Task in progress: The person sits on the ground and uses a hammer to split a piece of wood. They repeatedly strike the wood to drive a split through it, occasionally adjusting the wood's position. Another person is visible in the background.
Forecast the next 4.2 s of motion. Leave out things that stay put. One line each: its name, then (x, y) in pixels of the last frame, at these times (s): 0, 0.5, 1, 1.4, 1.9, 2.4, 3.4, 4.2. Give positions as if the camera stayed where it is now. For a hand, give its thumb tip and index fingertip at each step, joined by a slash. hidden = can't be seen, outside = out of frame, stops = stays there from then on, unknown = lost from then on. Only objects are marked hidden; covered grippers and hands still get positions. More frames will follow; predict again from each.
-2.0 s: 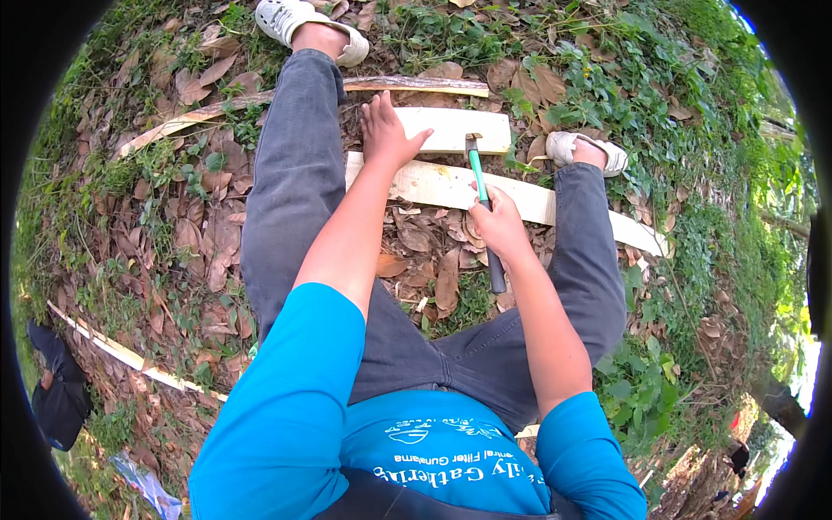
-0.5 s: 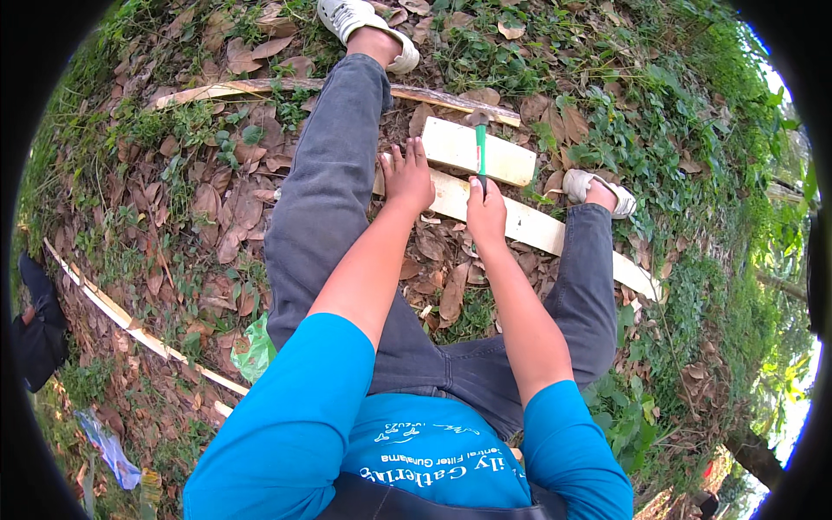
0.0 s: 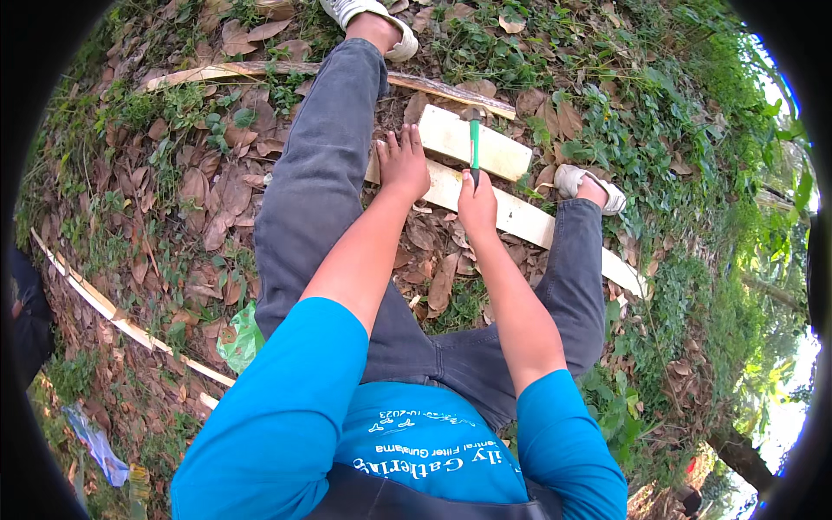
green-handled claw hammer: (474, 153) (541, 155) (589, 167) (515, 200) (512, 198) (473, 175) (496, 180) (474, 166)
left hand: (420, 165)/(411, 126) (422, 166)/(413, 125) (427, 171)/(411, 129) (436, 162)/(418, 116) (438, 159)/(413, 118) stops
right hand: (469, 174)/(469, 172) (506, 174)/(510, 164) (549, 186)/(535, 169) (502, 209)/(495, 204) (499, 205)/(489, 200) (463, 183)/(454, 182) (481, 184)/(472, 186) (455, 178)/(451, 177)

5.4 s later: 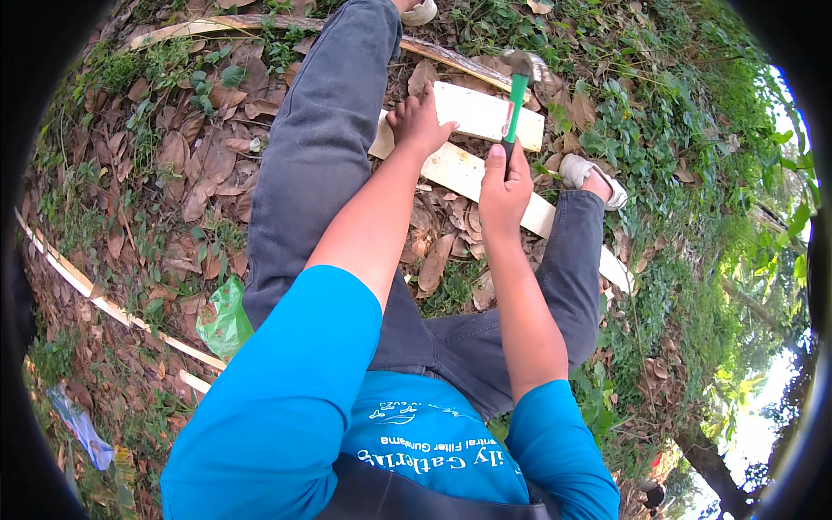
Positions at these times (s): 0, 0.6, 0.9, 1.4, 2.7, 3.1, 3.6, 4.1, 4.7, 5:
green-handled claw hammer: (514, 117) (550, 126) (586, 178) (635, 189) (503, 126) (615, 184) (653, 214) (610, 155) (498, 136) (577, 124)
short pale wooden block: (486, 114) (484, 114) (482, 113) (489, 116) (499, 122) (489, 120) (489, 120) (494, 122) (513, 128) (493, 119)
right hand: (498, 147)/(505, 131) (524, 153)/(531, 132) (551, 189)/(563, 165) (594, 185)/(607, 162) (493, 145)/(498, 138) (567, 173)/(575, 151) (604, 187)/(599, 166) (586, 167)/(553, 147) (505, 143)/(495, 156) (531, 134)/(514, 143)

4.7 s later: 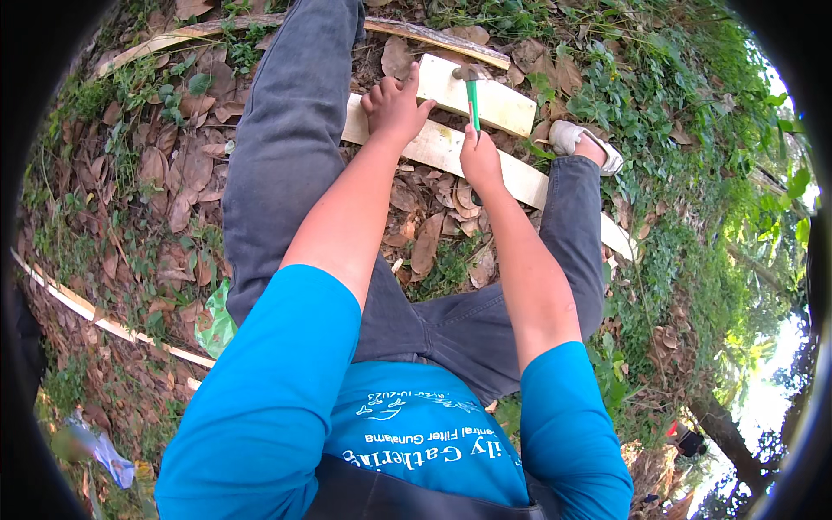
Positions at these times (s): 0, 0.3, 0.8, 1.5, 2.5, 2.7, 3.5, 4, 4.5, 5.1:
green-handled claw hammer: (473, 107) (554, 84) (480, 117) (573, 218) (594, 200) (591, 193) (586, 193) (579, 191) (559, 190) (584, 205)
short pale wooden block: (480, 95) (458, 89) (478, 120) stops
metal nail: hidden hidden hidden hidden hidden hidden hidden hidden (509, 215) (544, 212)
left hand: (427, 105)/(409, 68) (419, 105)/(403, 70) (396, 90)/(392, 75) (386, 196)/(381, 186) (304, 196)/(286, 192) (311, 199)/(301, 193) (272, 180)/(270, 177) (388, 254)/(382, 250) (492, 218)/(485, 212) (431, 101)/(423, 108)
right hand: (480, 113)/(473, 128) (505, 100)/(489, 112) (471, 121)/(472, 139) (570, 207)/(554, 212) (591, 206)/(566, 195) (589, 206)/(565, 196) (584, 205)/(560, 196) (579, 205)/(555, 198) (532, 210)/(535, 195) (560, 223)/(559, 209)

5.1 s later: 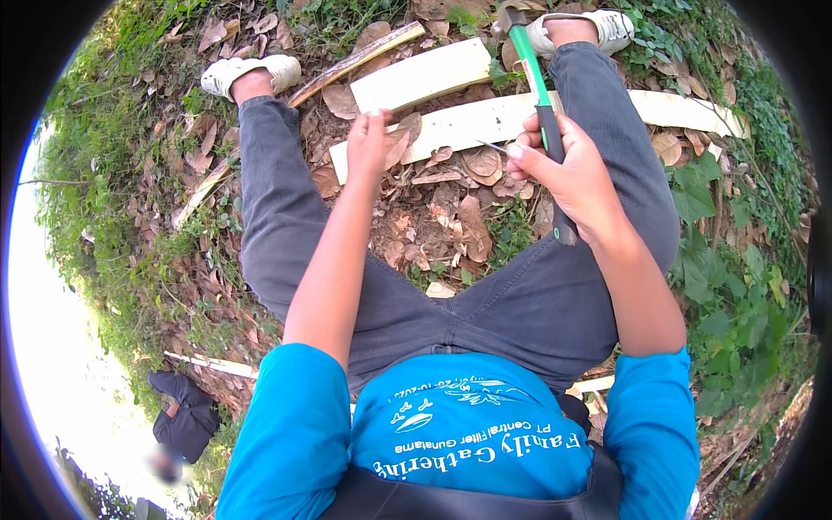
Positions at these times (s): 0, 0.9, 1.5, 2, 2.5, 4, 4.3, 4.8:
green-handled claw hammer: (543, 104) (591, 94) (560, 109) (549, 113) (542, 116) (552, 124) (545, 116) (529, 119)
short pale wooden block: (421, 77) (413, 81) (409, 160) (422, 176) (425, 184) (459, 215) (440, 176) (441, 141)
metal nail: (494, 147) (531, 106) (519, 125) (520, 132) hidden (526, 137) (520, 135) (508, 140)
left hand: (376, 112)/(384, 118) (372, 92)/(354, 92) (350, 200)/(365, 195) (402, 215)/(383, 199) (384, 217)/(377, 198) (419, 247)/(399, 183) (378, 180)/(384, 182) (368, 143)/(380, 155)
right hand: (516, 147)/(522, 129) (558, 113)/(562, 103) (525, 123)/(536, 113) (526, 140)/(534, 127) (520, 143)/(529, 130) (529, 140)/(534, 138) (522, 137)/(528, 130) (514, 147)/(520, 136)

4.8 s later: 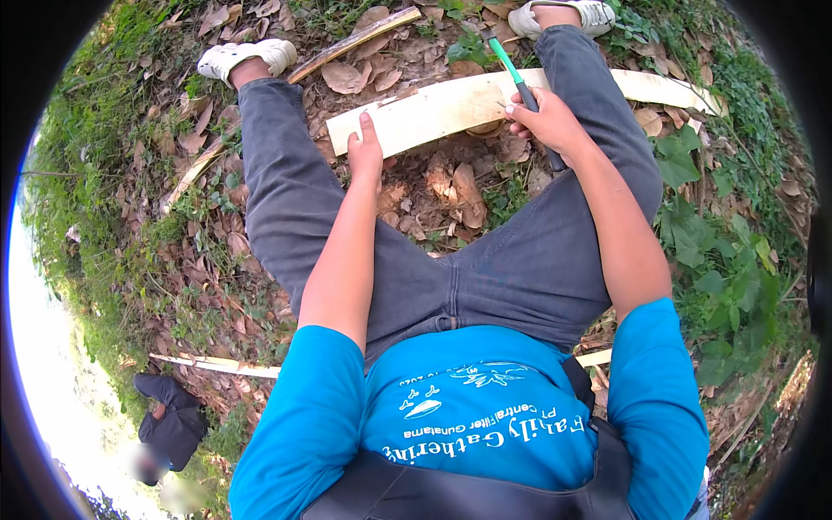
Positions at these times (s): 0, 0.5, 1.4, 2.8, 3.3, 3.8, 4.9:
green-handled claw hammer: (520, 86) (523, 83) (514, 78) (538, 75) (525, 77) (527, 84) (524, 84)
short pale wooden block: (435, 114) (454, 106) (424, 107) (389, 112) stops
metal nail: (502, 105) (506, 104) (492, 99) (505, 78) (494, 83) (501, 92) (503, 99)
left hand: (366, 113)/(376, 128) (415, 114)/(390, 110) (390, 140)/(372, 97) (346, 154)/(334, 102) (335, 153)/(328, 108) (340, 151)/(325, 107) (341, 147)/(330, 105)
right hand: (508, 110)/(512, 103) (511, 107)/(516, 103) (501, 103)/(505, 98) (516, 86)/(513, 88) (503, 89)/(503, 90) (503, 98)/(507, 97) (507, 99)/(509, 99)

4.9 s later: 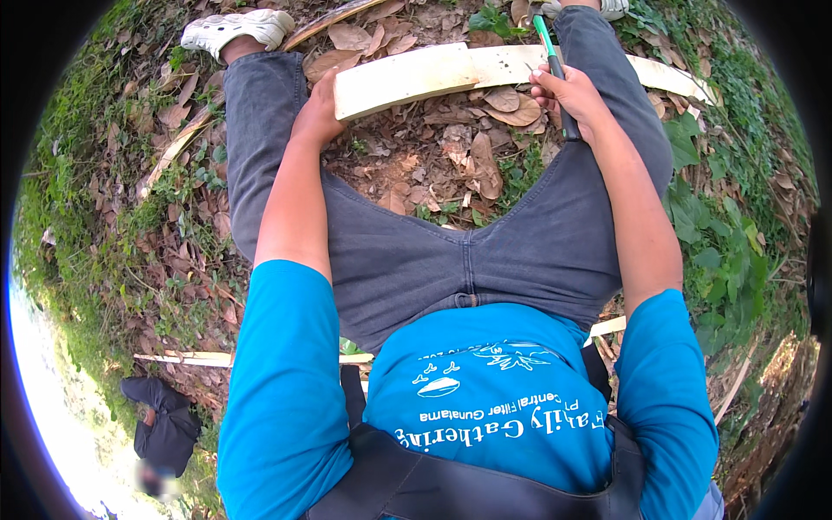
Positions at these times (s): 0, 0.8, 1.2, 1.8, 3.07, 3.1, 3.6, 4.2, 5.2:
green-handled claw hammer: (553, 60) (548, 53) (560, 52) (701, 123) (698, 95) (699, 94) (696, 70) (689, 55) (682, 40)
short pale wooden block: (404, 78) (400, 79) (413, 75) (412, 76) (404, 60) (404, 59) (408, 48) (395, 43) (401, 36)
long pale wooden plank: (520, 64) (520, 64) (520, 64) (520, 64) (544, 50) (543, 50) (526, 38) (508, 36) (519, 30)
metal nail: (530, 71) (525, 62) (532, 54) hidden hidden hidden hidden hidden hidden
left hand: (345, 113)/(335, 68) (336, 96)/(331, 101) (370, 111)/(369, 56) (364, 114)/(371, 62) (375, 101)/(385, 51) (377, 101)/(387, 51) (362, 81)/(382, 27) (398, 66)/(380, 25) (401, 58)/(379, 23)
right hand: (536, 72)/(534, 72) (533, 65)/(532, 64) (541, 61)/(539, 62) (695, 103)/(687, 97) (695, 80)/(684, 73) (695, 79)/(684, 73) (691, 56)/(680, 51) (685, 42)/(673, 37) (680, 35)/(667, 30)

